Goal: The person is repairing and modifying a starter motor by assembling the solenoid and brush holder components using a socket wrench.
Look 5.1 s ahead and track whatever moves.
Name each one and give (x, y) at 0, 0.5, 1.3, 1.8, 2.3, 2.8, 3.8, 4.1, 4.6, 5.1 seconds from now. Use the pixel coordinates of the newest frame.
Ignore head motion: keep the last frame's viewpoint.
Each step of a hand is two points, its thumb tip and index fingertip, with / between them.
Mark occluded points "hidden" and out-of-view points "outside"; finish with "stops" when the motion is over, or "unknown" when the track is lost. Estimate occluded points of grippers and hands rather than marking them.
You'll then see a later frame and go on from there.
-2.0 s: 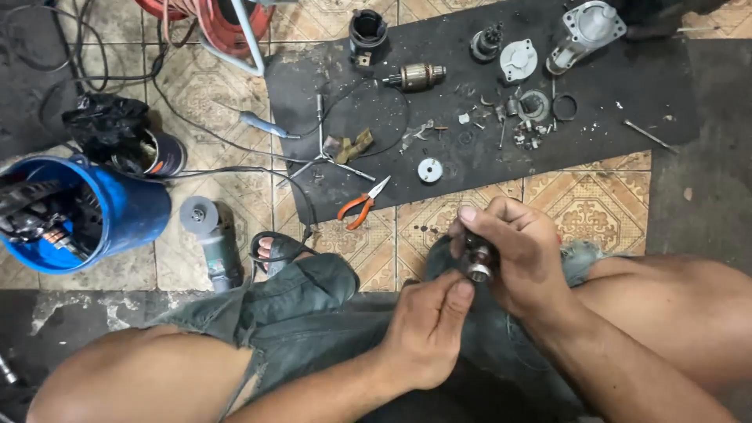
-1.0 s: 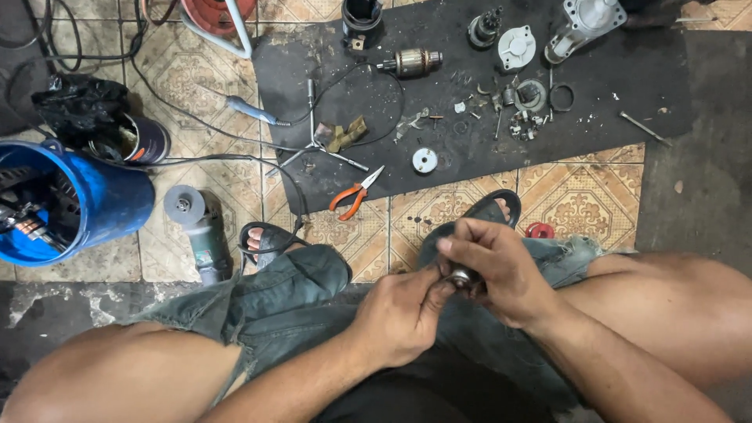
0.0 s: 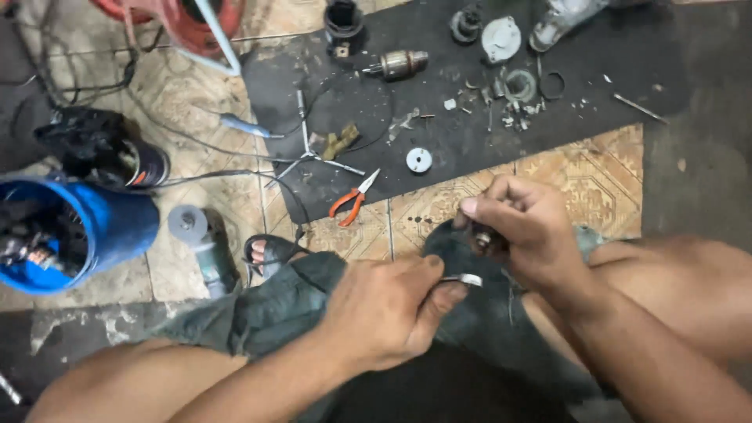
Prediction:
black solenoid cap with copper terminals: (485, 240) (468, 251) (457, 278) (461, 271) (452, 292) (462, 327) (474, 285) (461, 277) (460, 265) (464, 270)
small silver wrench: (452, 280) (451, 267) (439, 283) (444, 278) (434, 294) (437, 309) (405, 273) (407, 262) (419, 263) (436, 284)
left hand: (459, 290)/(425, 296) (457, 270)/(460, 287) (441, 293)/(433, 301) (450, 284)/(452, 295) (439, 303)/(441, 307) (428, 316)/(414, 304) (438, 287)/(446, 270) (437, 288)/(451, 275) (436, 281)/(452, 295) (448, 288)/(446, 303)
right hand: (475, 204)/(486, 219) (459, 215)/(461, 232) (443, 244)/(453, 260) (451, 238)/(460, 252) (440, 255)/(451, 269) (442, 309)/(444, 330) (432, 321)/(479, 257) (444, 346)/(470, 265) (480, 271)/(467, 259) (476, 256)/(475, 257)

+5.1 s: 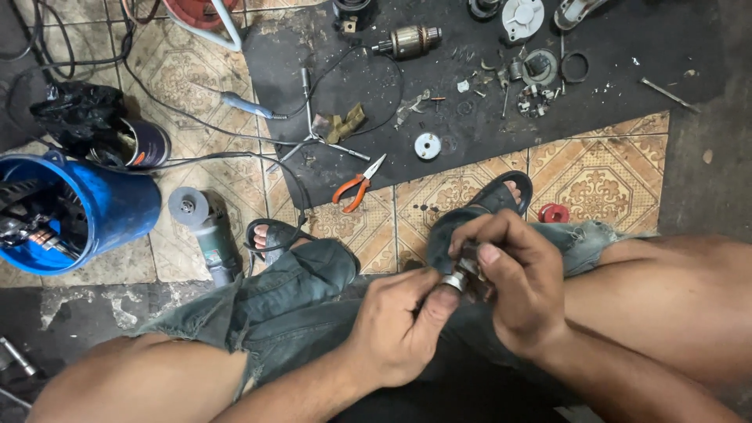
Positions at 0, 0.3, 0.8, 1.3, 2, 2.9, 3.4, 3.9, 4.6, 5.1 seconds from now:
black solenoid cap with copper terminals: (472, 271) (469, 267) (457, 279) (447, 283) (448, 285) (454, 271) (441, 278) (448, 267) (467, 379) (439, 328)
small silver wrench: (441, 288) (444, 283) (436, 293) (432, 293) (431, 290) (437, 282) (427, 289) (426, 266) (431, 371) (411, 323)
left hand: (454, 294)/(452, 308) (455, 285)/(452, 309) (449, 296)/(442, 315) (438, 305)/(436, 303) (442, 288)/(410, 277) (439, 293)/(446, 285) (429, 300)/(425, 294) (431, 279)/(424, 278) (421, 384)/(395, 367) (409, 334)/(375, 304)
right hand: (486, 256)/(484, 258) (483, 248)/(474, 253) (460, 247)/(457, 261) (448, 252)/(444, 269) (438, 255)/(438, 277) (451, 240)/(450, 256) (435, 248)/(437, 265) (443, 225)/(442, 251) (487, 417)/(476, 398) (442, 338)/(420, 320)

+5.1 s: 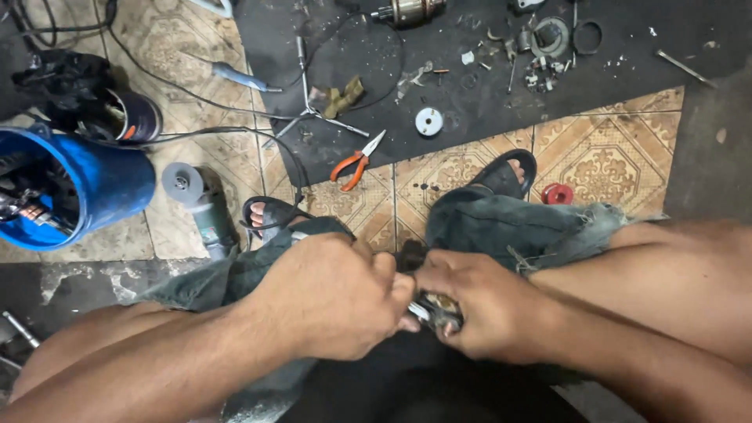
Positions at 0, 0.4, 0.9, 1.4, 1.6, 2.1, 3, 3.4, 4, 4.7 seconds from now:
black solenoid cap with copper terminals: (441, 313) (448, 267) (453, 294) (466, 276) (466, 270) (456, 284) (469, 286) (457, 295) (462, 281) (467, 269)
small silver wrench: (411, 308) (408, 287) (424, 296) (422, 314) (434, 289) (427, 292) (429, 303) (426, 302) (425, 328) (433, 276)
left hand: (409, 319)/(374, 288) (411, 294)/(381, 285) (422, 304)/(411, 328) (417, 322)/(386, 293) (430, 302)/(428, 303) (430, 300)/(425, 337) (433, 319)/(424, 327) (436, 316)/(455, 330) (414, 327)/(416, 312) (429, 295)/(424, 307)
right hand: (444, 323)/(421, 304) (438, 292)/(422, 260) (435, 305)/(431, 286) (466, 279)/(452, 263) (450, 292)/(435, 252) (442, 296)/(433, 270) (456, 291)/(438, 259) (445, 303)/(425, 263) (460, 284)/(443, 257) (448, 292)/(444, 258)

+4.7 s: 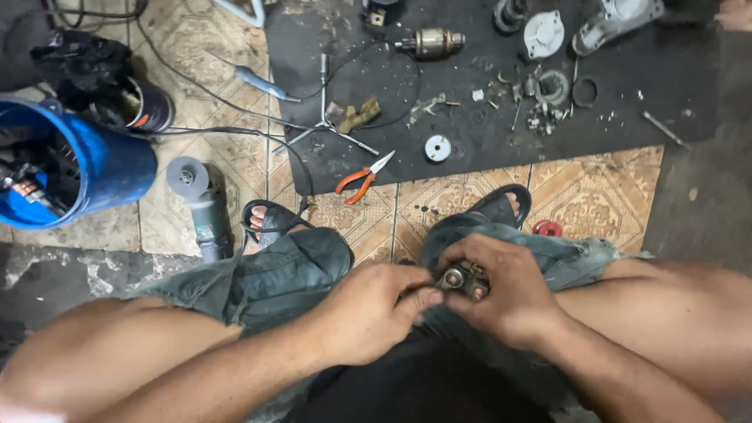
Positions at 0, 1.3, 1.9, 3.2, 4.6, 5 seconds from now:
black solenoid cap with copper terminals: (464, 280) (442, 236) (450, 224) (442, 231) (435, 239) (434, 253)
small silver wrench: (434, 282) (408, 238) (404, 236) (399, 234) (412, 236) (416, 250)
left hand: (430, 299)/(423, 311) (394, 242)/(382, 243) (405, 252)/(414, 265) (399, 236)/(389, 259) (409, 249)/(417, 248) (415, 256)/(407, 267)
right hand: (445, 300)/(444, 268) (434, 252)/(418, 233) (418, 235)/(422, 210) (419, 268)/(417, 247) (422, 250)/(419, 213) (414, 266)/(426, 243)

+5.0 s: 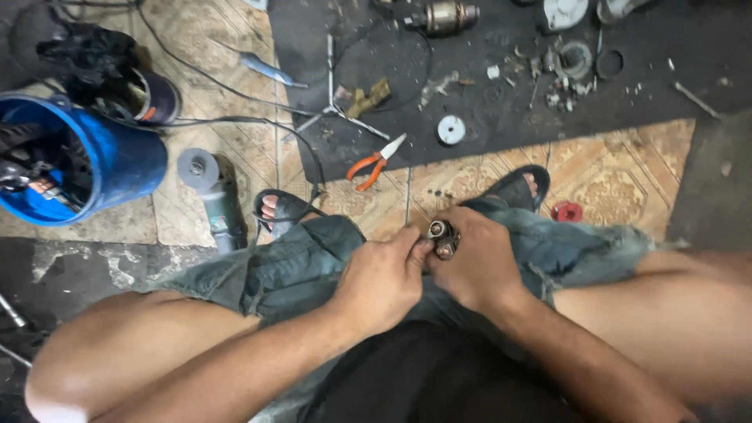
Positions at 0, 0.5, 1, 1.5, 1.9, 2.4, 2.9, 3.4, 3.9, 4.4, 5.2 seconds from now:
black solenoid cap with copper terminals: (444, 240) (459, 306) (455, 306) (454, 314) (453, 301) (448, 304) (451, 299) (454, 302) (453, 307) (452, 306) (449, 290)
small silver wrench: (425, 237) (441, 304) (440, 306) (439, 311) (422, 270) (432, 303) (434, 295) (438, 304) (439, 308) (437, 307) (415, 188)
left hand: (425, 244)/(417, 254) (432, 313)/(434, 302) (432, 315)/(421, 311) (428, 320)/(423, 308) (423, 278)/(412, 290) (426, 305)/(420, 320) (428, 293)/(425, 308) (434, 308)/(420, 314) (434, 320)/(417, 320) (424, 328)/(413, 321) (410, 208)/(391, 206)
right hand: (424, 254)/(435, 230) (439, 325)/(441, 304) (440, 326)/(438, 311) (452, 342)/(442, 328) (434, 331)/(432, 313) (432, 328)/(425, 294) (427, 310)/(433, 295) (431, 329)/(435, 312) (432, 329)/(428, 308) (442, 332)/(439, 324) (429, 310)/(429, 292)

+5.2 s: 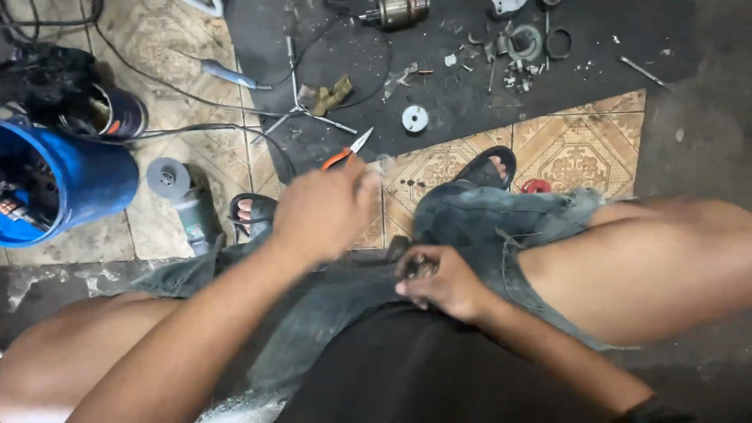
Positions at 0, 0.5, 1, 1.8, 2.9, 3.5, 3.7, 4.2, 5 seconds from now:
black solenoid cap with copper terminals: (418, 270) (481, 222) (446, 238) (415, 236) (299, 164) (351, 157) hidden hidden hidden
small silver wrench: (374, 169) (348, 191) (349, 182) stops
left hand: (368, 187)/(355, 189) (341, 198)/(337, 198) (436, 241)/(460, 192) (386, 239)/(399, 210) (330, 179)/(292, 132) (362, 169)/(347, 152) (359, 158)/(352, 134) (424, 82)/(427, 84) (383, 113)/(384, 119)
right hand: (400, 291)/(399, 274) (522, 219)/(445, 218) (489, 197)/(420, 245) (440, 199)/(394, 215) (403, 152)/(420, 116) (442, 108)/(449, 103) (448, 141)/(457, 134) (414, 148)/(425, 118) (428, 144)/(431, 136)

